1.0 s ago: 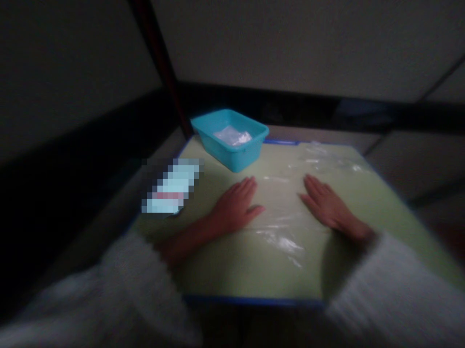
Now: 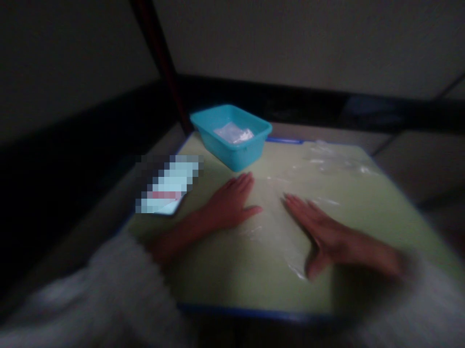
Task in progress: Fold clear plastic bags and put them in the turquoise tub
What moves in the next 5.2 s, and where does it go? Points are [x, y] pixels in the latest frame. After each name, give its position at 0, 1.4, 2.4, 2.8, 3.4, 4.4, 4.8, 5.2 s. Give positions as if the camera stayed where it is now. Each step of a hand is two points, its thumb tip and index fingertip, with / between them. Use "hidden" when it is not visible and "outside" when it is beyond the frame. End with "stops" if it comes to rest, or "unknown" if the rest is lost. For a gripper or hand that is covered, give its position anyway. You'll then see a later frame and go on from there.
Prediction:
left hand: [259, 209]/[253, 181] [274, 211]/[276, 187] [254, 193]/[255, 183] [255, 193]/[254, 185] [255, 194]/[255, 187] [254, 193]/[256, 185] [259, 221]/[260, 225] [261, 215]/[263, 220]
right hand: [306, 278]/[288, 203] [286, 195]/[284, 172] [297, 179]/[293, 175] [298, 177]/[295, 172] [297, 189]/[287, 172] [295, 242]/[293, 242] [304, 277]/[304, 288] [309, 232]/[309, 237]

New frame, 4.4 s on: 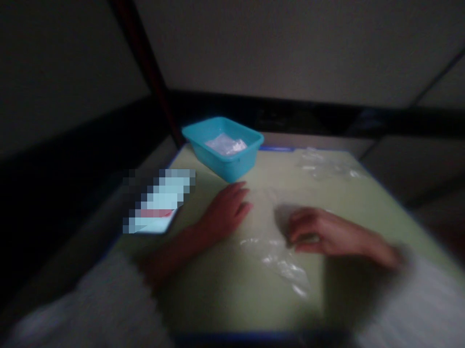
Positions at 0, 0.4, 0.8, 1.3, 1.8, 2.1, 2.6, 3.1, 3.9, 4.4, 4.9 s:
clear plastic glove-shaped bag: [278, 224] [277, 223] [278, 218] [278, 219] [280, 209] [279, 209] [279, 209] [279, 209] [275, 207] stops
left hand: [250, 204]/[251, 195] [256, 233]/[258, 237] [258, 227]/[260, 232] [253, 232]/[261, 213] [273, 251]/[275, 217] [277, 266]/[270, 220] [275, 269]/[266, 219] [256, 274]/[256, 217] [248, 219]/[256, 202] [247, 212]/[250, 197] [240, 211]/[242, 191]
right hand: [293, 252]/[292, 252] [306, 290]/[306, 302] [307, 241]/[307, 247] [297, 209]/[293, 206] [276, 278]/[266, 220] [281, 278]/[270, 220] [282, 283]/[264, 232] [283, 280]/[265, 232] [295, 236]/[280, 208] [295, 236]/[276, 214] [302, 234]/[305, 236]

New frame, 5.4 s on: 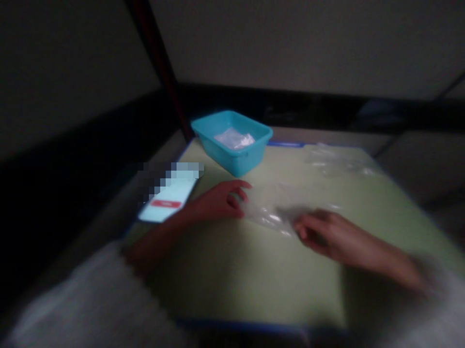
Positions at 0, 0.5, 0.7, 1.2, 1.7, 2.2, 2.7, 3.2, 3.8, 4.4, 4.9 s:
clear plastic glove-shaped bag: [280, 209] [279, 210] [279, 211] [278, 212] [286, 214] [289, 215] [289, 215] [289, 214] [290, 213] [290, 216] [292, 228]
left hand: [243, 216]/[251, 191] [241, 223]/[250, 196] [242, 224]/[250, 200] [242, 225]/[249, 199] [263, 218]/[270, 197] [266, 232]/[277, 206] [255, 208]/[266, 201] [255, 213]/[265, 208] [260, 224]/[272, 218] [274, 253]/[290, 236] [302, 314]/[320, 273]
right hand: [308, 238]/[304, 242] [307, 238]/[304, 244] [309, 245]/[301, 247] [303, 258]/[289, 251] [328, 222]/[332, 229] [343, 248]/[343, 249] [335, 202]/[330, 204] [323, 199]/[314, 196] [319, 195]/[311, 191] [312, 192]/[301, 181] [295, 197]/[281, 184]

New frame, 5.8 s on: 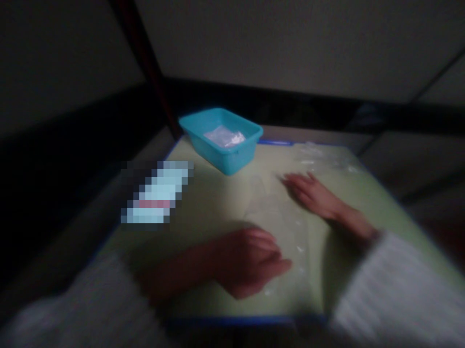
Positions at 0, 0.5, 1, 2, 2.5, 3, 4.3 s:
left hand: [269, 278]/[290, 274] [247, 199]/[253, 179] [262, 223]/[257, 185] [264, 229]/[262, 187] unknown
right hand: [295, 192]/[282, 181] [305, 189]/[297, 181] [285, 236]/[287, 182] [289, 232]/[290, 182] [278, 252]/[274, 199] [287, 290]/[271, 217] [310, 309]/[293, 299]

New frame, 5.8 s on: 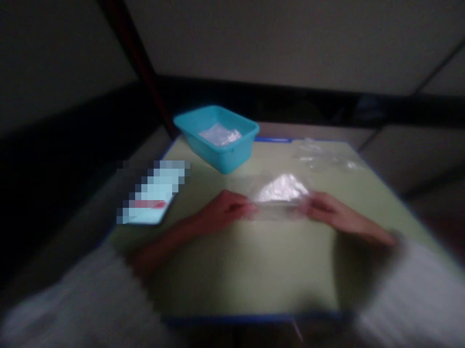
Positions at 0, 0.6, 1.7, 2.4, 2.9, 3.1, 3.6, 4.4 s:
left hand: [254, 209]/[256, 217] [250, 195]/[245, 181] [244, 201]/[247, 184] [261, 218]/[257, 190] [265, 221]/[261, 187] [273, 234]/[270, 198] [271, 239]/[278, 209] [244, 232]/[254, 218]
right hand: [301, 211]/[302, 216] [299, 203]/[304, 184] [297, 199]/[295, 193] [283, 216]/[281, 184] [286, 218]/[282, 180] [277, 230]/[272, 188] [276, 233]/[272, 191] [303, 225]/[305, 229]

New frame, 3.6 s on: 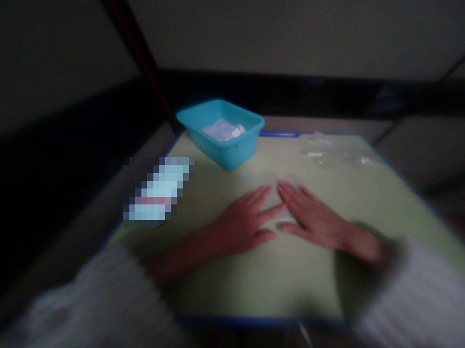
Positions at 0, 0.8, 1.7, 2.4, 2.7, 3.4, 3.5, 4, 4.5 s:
clear plastic glove-shaped bag: [275, 196] [276, 196] [277, 197] [280, 193] [282, 194] [278, 219] [279, 218] [270, 218] [271, 219]
left hand: [276, 239]/[284, 207] [248, 230]/[259, 216] [254, 227]/[259, 217] [255, 215]/[259, 209] [248, 197]/[252, 194] [256, 196]/[247, 198] [261, 210]/[254, 198] [243, 199]/[237, 169] [235, 183]/[232, 169]
right hand: [281, 232]/[277, 189] [311, 225]/[313, 228] [311, 219]/[317, 228] [313, 201]/[308, 201] [321, 193]/[315, 193] [301, 190]/[307, 196] [302, 190]/[307, 196] [305, 218]/[315, 227] [304, 234]/[285, 189]

